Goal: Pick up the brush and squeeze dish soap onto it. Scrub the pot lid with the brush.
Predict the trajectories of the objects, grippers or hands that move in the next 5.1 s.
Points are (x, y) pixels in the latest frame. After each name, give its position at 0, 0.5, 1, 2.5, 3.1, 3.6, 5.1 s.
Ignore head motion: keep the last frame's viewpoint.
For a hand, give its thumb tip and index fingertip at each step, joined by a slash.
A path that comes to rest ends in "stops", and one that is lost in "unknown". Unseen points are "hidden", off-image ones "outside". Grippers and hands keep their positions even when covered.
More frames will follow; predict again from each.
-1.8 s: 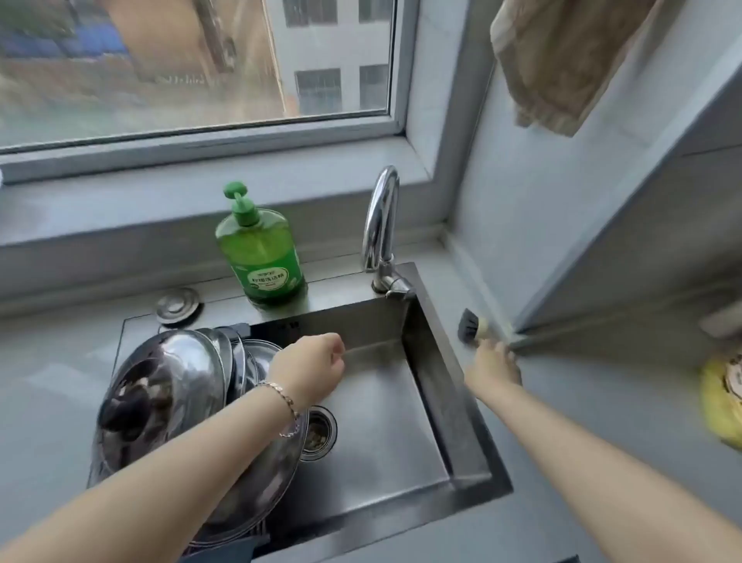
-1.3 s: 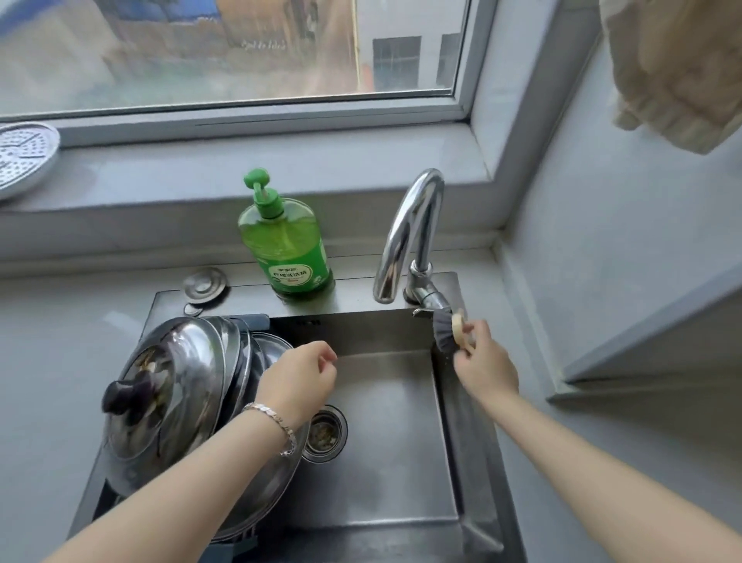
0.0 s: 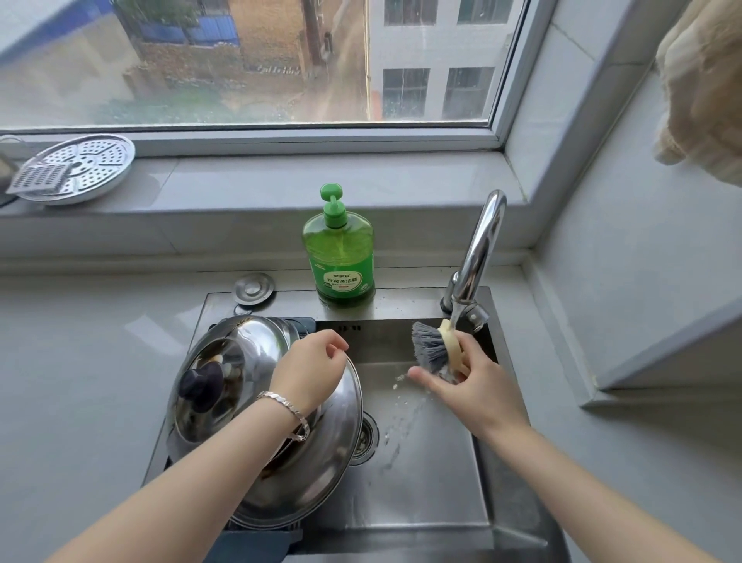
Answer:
long-handled dish brush: (443, 348) (455, 355) (446, 309) (374, 292) (357, 259) (361, 364) (573, 400)
steel pot lid with black knob: (223, 381) (223, 381) (223, 381) (223, 381) (223, 381) (228, 394) (443, 410)
chrome faucet handle: (473, 317) (473, 317) (461, 307) (472, 314) stops
left hand: (337, 347)/(348, 347) (333, 340)/(345, 340) (322, 324)/(334, 326) (347, 190)/(345, 206) (337, 181)/(332, 167) (218, 375)/(206, 371) (349, 394)/(387, 410)
right hand: (407, 369)/(435, 334) (440, 349)/(459, 352) (436, 303)/(449, 314) (345, 261)/(347, 257) (351, 279)/(353, 285) (365, 380)/(367, 390) (506, 382)/(492, 387)

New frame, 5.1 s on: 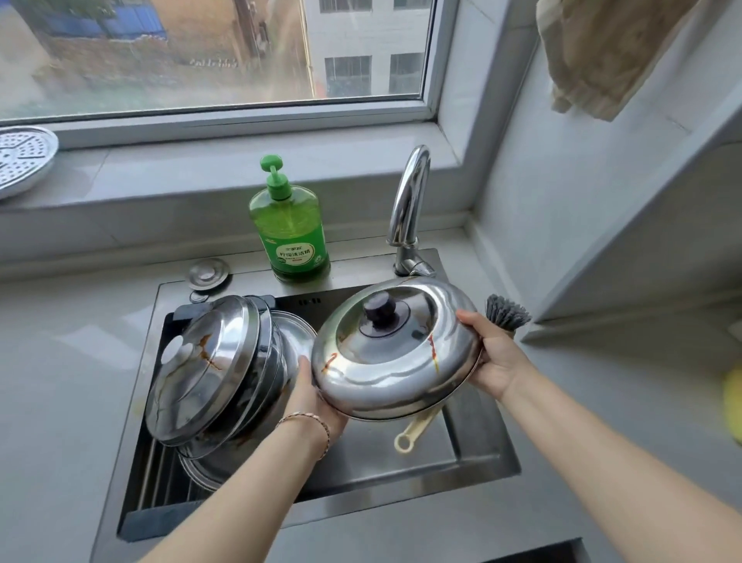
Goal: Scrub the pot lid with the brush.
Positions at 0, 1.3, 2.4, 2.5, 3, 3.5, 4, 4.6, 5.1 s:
long-handled dish brush: (501, 319) (387, 365) (372, 304) (370, 312) (388, 296) (384, 303) (341, 349) (380, 352) (353, 306)
steel pot lid with black knob: (394, 346) (346, 365) (344, 387) (337, 388) (351, 380) (334, 358) (320, 357) (326, 355) (341, 356)
left hand: (309, 349)/(348, 361) (287, 294)/(309, 335) (362, 354)/(329, 386) (362, 363)/(326, 390) (348, 360)/(333, 388) (329, 336)/(321, 353) (259, 304)/(283, 347) (256, 299)/(286, 333) (284, 296)/(307, 334)
right hand: (447, 315)/(434, 320) (335, 367)/(332, 315) (359, 313)/(354, 273) (362, 319)/(355, 280) (380, 301)/(384, 270) (373, 303)/(382, 274) (320, 361)/(320, 314) (356, 359)/(349, 315) (340, 309)/(336, 268)

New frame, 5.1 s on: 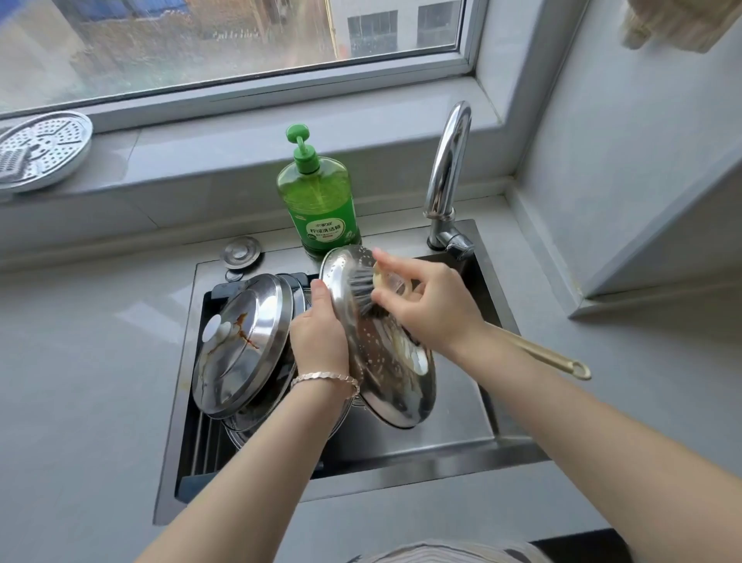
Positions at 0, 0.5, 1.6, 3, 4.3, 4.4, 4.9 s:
long-handled dish brush: (388, 286) (409, 337) (423, 316) (469, 358) (427, 313) (405, 312) (410, 307)
steel pot lid with black knob: (377, 337) (349, 299) (334, 287) (387, 347) (351, 307) (346, 302) (326, 285)
left hand: (316, 275)/(342, 315) (279, 267)/(314, 293) (247, 271)/(276, 289) (369, 311)/(369, 316) (341, 291)/(334, 292) (336, 287)/(328, 287) (310, 268)/(301, 271)
right hand: (375, 288)/(369, 245) (381, 346)/(375, 296) (411, 323)/(415, 279) (412, 300)/(424, 313) (427, 319)/(418, 300) (420, 335)/(407, 311) (419, 325)/(410, 296)

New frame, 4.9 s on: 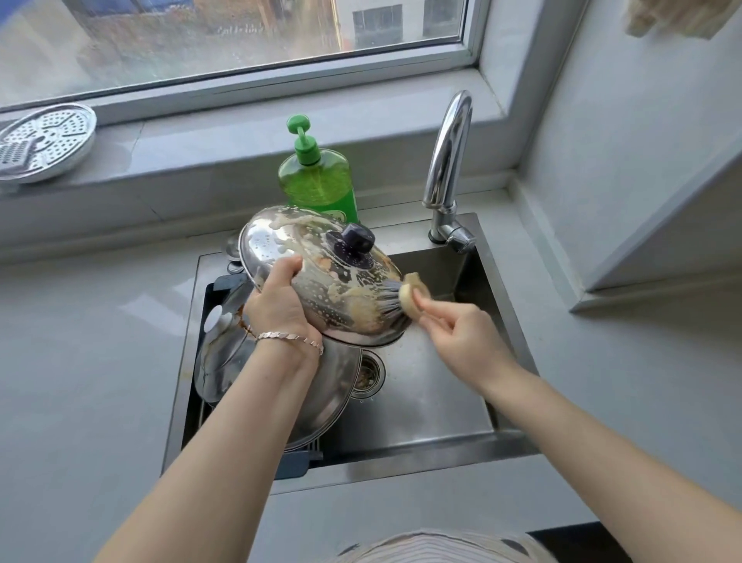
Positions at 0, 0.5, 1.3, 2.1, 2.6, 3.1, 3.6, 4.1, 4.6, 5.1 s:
long-handled dish brush: (408, 297) (407, 292) (434, 308) (445, 304) (428, 336) (447, 272) (458, 285) (423, 289) (438, 309) (426, 308)
steel pot lid with black knob: (325, 275) (319, 279) (322, 267) (357, 297) (348, 301) (379, 324) (378, 333) (371, 326) (368, 332) (373, 318)
left hand: (309, 257)/(300, 260) (295, 263)/(295, 279) (290, 250)/(295, 247) (338, 282)/(337, 275) (330, 290)/(328, 283) (368, 310)/(366, 298) (362, 319)/(358, 306) (373, 309)/(371, 305) (367, 316)/(366, 313) (384, 307)/(381, 306)
right hand: (417, 315)/(408, 287) (415, 313)/(408, 281) (436, 329)/(435, 295) (453, 317)/(448, 294) (441, 351)/(431, 320) (452, 284)/(447, 261) (463, 298)/(456, 281) (437, 299)/(420, 277) (446, 316)/(431, 298) (435, 323)/(427, 293)

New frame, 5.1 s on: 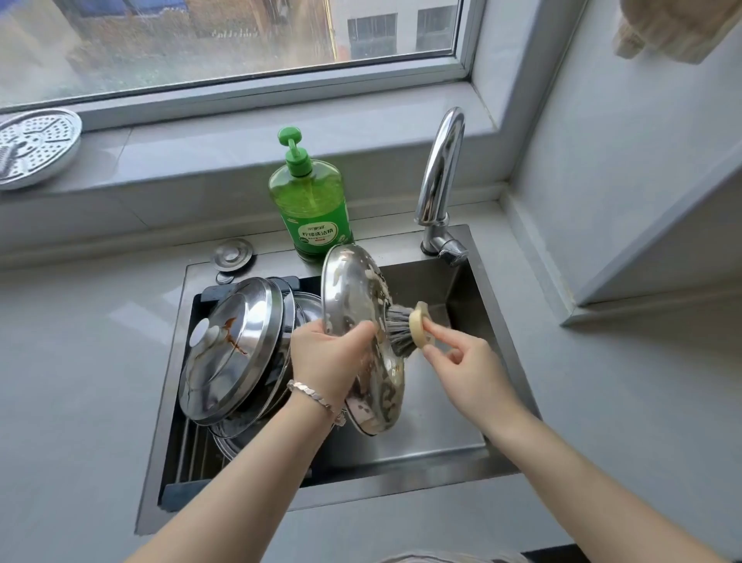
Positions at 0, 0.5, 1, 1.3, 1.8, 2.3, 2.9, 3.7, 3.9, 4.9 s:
long-handled dish brush: (417, 326) (548, 408) (560, 416) (523, 347) (450, 313) (419, 340) (404, 345) (392, 319) (390, 329) (445, 334)
steel pot lid with black knob: (364, 337) (431, 374) (448, 349) (405, 354) (427, 350) (432, 345) (410, 341) (424, 355) (422, 356) (398, 323)
left hand: (375, 325)/(372, 325) (476, 407)/(462, 411) (384, 364)/(392, 370) (357, 406)/(363, 353) (387, 391)/(366, 331) (383, 385)/(371, 332) (365, 383)/(356, 329) (377, 384)/(359, 327) (371, 387)/(365, 329) (361, 363)/(345, 308)
right hand: (427, 342)/(419, 310) (491, 349)/(506, 359) (547, 376)/(549, 356) (512, 360)/(510, 334) (462, 332)/(437, 314) (435, 366)/(415, 344) (439, 368)/(412, 344) (422, 345)/(398, 322) (425, 358)/(400, 334) (471, 366)/(446, 344)

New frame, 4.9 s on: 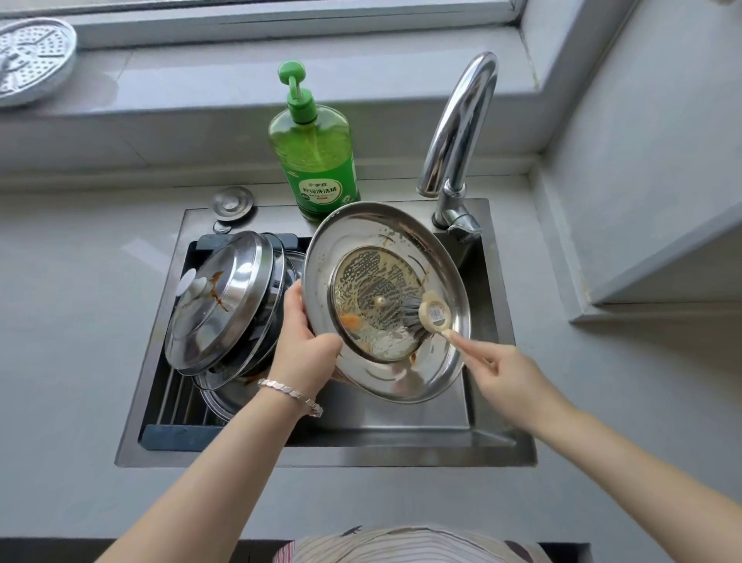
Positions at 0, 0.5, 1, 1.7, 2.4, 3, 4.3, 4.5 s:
long-handled dish brush: (437, 319) (439, 327) (434, 372) (459, 315) (403, 296) (438, 277) (480, 241) (458, 253)
steel pot lid with black knob: (385, 302) (381, 300) (391, 307) (413, 351) (438, 363) (425, 344) (417, 373) (406, 354)
left hand: (340, 339)/(328, 279) (333, 340)/(320, 280) (347, 345)/(334, 280) (363, 380)/(355, 310) (387, 396)/(374, 319) (381, 379)/(360, 293) (317, 359)/(353, 323) (343, 377)/(357, 325)
right hand: (460, 357)/(437, 330) (468, 363)/(440, 337) (464, 397)/(435, 375) (469, 338)/(457, 315) (422, 336)/(405, 302) (448, 312)/(435, 280) (476, 278)/(481, 245) (479, 288)/(462, 258)

